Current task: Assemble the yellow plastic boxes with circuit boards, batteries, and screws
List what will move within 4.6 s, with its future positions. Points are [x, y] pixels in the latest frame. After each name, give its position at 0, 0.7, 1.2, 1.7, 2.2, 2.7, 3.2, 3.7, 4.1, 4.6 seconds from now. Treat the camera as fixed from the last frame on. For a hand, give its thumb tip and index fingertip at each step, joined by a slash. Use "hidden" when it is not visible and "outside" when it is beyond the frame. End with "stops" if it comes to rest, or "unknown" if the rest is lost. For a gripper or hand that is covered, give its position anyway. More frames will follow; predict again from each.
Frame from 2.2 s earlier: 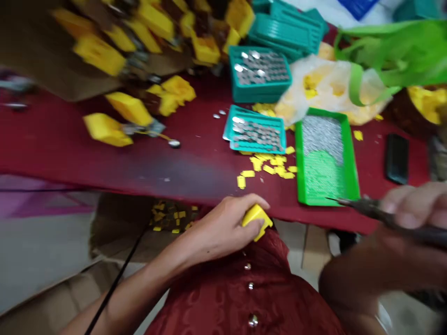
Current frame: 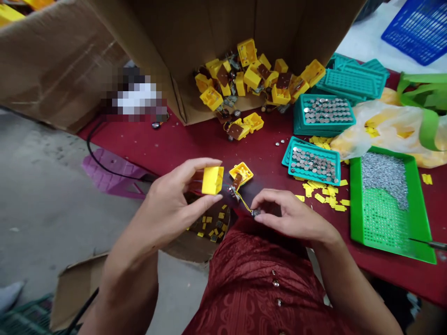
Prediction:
yellow plastic box: [212, 180] [196, 192] [208, 191] [231, 145] [261, 204] [252, 199] [229, 184] [240, 192] [274, 186] [248, 192]
small wired circuit board: hidden hidden [241, 201] [267, 161] [283, 215] [278, 210] [263, 187] [266, 199] [281, 207] [272, 200]
yellow plastic box with wired board: [241, 174] [242, 176] [242, 177] [253, 173] [253, 173] [256, 172] [257, 172] [259, 177] [275, 159] [279, 155]
left hand: [223, 193]/[220, 164] [207, 204]/[200, 180] [220, 204]/[215, 177] [247, 163]/[235, 131] [268, 214]/[264, 196] [261, 208]/[255, 190] [242, 192]/[231, 176] [251, 201]/[243, 184] [284, 196]/[275, 178] [257, 201]/[245, 179]
right hand: [257, 212]/[252, 210] [226, 206]/[231, 205] [246, 189]/[250, 195] [279, 150]/[279, 160] [285, 195]/[280, 194] [277, 187]/[274, 182] [281, 184]/[275, 187] [291, 184]/[292, 190] [317, 188]/[310, 184] [287, 166]/[280, 156]

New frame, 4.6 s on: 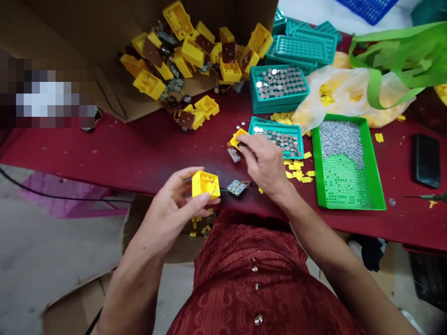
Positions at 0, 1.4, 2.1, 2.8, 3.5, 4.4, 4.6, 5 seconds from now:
yellow plastic box: [205, 185] [233, 221] [244, 220] [250, 220] [241, 218] [232, 218] [228, 216] [219, 223]
small wired circuit board: [236, 188] [244, 196] [249, 192] [265, 200] [251, 194] [248, 193] [222, 216] [214, 250]
left hand: [214, 192]/[204, 172] [227, 217]/[235, 209] [243, 222]/[246, 206] [258, 226]/[256, 209] [256, 218]/[247, 205] [247, 215]/[241, 206] [237, 215]/[235, 203] [220, 227]/[229, 206]
right hand: [243, 149]/[235, 140] [269, 203]/[267, 201] [255, 221]/[251, 221] [260, 228]/[255, 234] [280, 213]/[270, 204] [248, 190]/[253, 193] [230, 215]/[227, 217] [227, 250]/[226, 262]

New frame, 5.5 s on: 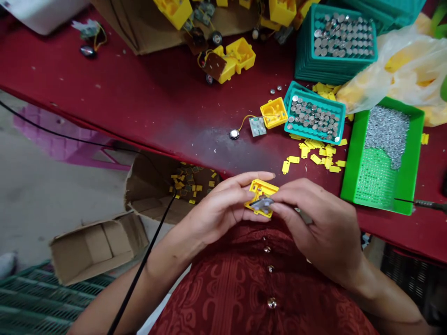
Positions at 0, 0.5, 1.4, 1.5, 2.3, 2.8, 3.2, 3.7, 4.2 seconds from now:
grey electric screwdriver: [432, 205] [432, 205] [432, 205] [432, 205] [432, 205] outside outside outside outside
yellow plastic box: [261, 198] [265, 192] [268, 193] [272, 192] [307, 184] [313, 185] [318, 184] stops
small wired circuit board: [262, 205] [268, 197] [268, 194] [272, 193] [307, 185] [313, 186] [318, 185] stops
left hand: [263, 195]/[272, 175] [276, 206]/[274, 176] [274, 190]/[275, 172] [277, 191]/[278, 173] [316, 185]/[312, 168] [328, 184]/[315, 167] [334, 184]/[317, 167] [340, 183]/[320, 167] [337, 183]/[319, 167]
right hand: [275, 202]/[267, 206] [278, 192]/[272, 197] [282, 192]/[274, 198] [285, 191]/[277, 197] [335, 204]/[330, 195] unknown

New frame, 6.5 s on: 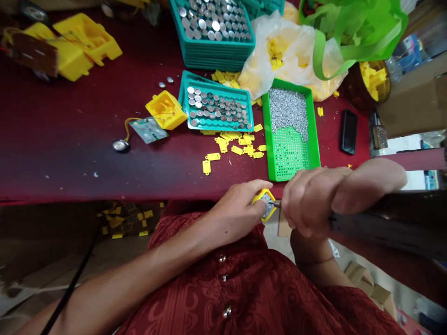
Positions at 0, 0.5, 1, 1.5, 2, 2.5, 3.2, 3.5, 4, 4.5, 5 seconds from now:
grey electric screwdriver: [381, 219] [362, 189] [346, 165] stops
yellow plastic box: [265, 204] [241, 187] [167, 195] [168, 170] [169, 160] [168, 159] [175, 160] [182, 161] [171, 160] [176, 159] [185, 161]
small wired circuit board: [266, 205] [242, 188] hidden hidden hidden hidden hidden hidden hidden hidden hidden
left hand: [272, 201]/[284, 194] [251, 190]/[253, 174] [168, 196]/[185, 166] [162, 160]/[180, 154] [168, 147]/[186, 147] [168, 153]/[180, 139] [175, 154]/[188, 154] [176, 154]/[188, 150] [162, 151]/[179, 141] [164, 151]/[178, 140] [180, 158]/[191, 144]

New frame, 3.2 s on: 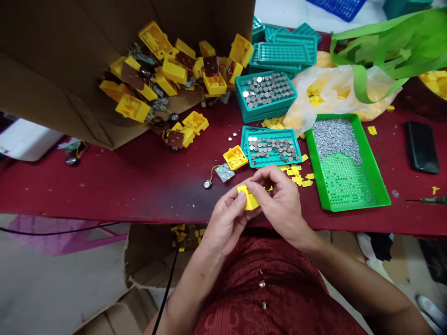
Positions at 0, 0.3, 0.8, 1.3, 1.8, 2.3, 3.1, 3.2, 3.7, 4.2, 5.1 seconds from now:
yellow plastic box: [249, 195] [253, 195] [243, 194] [246, 193] [250, 193] [253, 199] [257, 198] [258, 198] [254, 196] [234, 194] [254, 197]
left hand: [250, 191]/[256, 189] [249, 190]/[255, 186] [239, 189]/[247, 178] [240, 188]/[246, 177] [248, 191]/[252, 178] [260, 201]/[257, 184] [265, 196]/[261, 184] [266, 195]/[263, 185] [262, 196]/[259, 184] [241, 191]/[240, 180] [267, 202]/[255, 180]
right hand: [249, 183]/[251, 185] [260, 182]/[258, 187] [260, 161]/[256, 161] [255, 175]/[253, 177] [256, 190]/[256, 193] [256, 193]/[273, 190] [272, 197]/[262, 200] [273, 196]/[264, 200] [268, 188]/[268, 193] [261, 201]/[268, 199] [273, 193]/[269, 193]

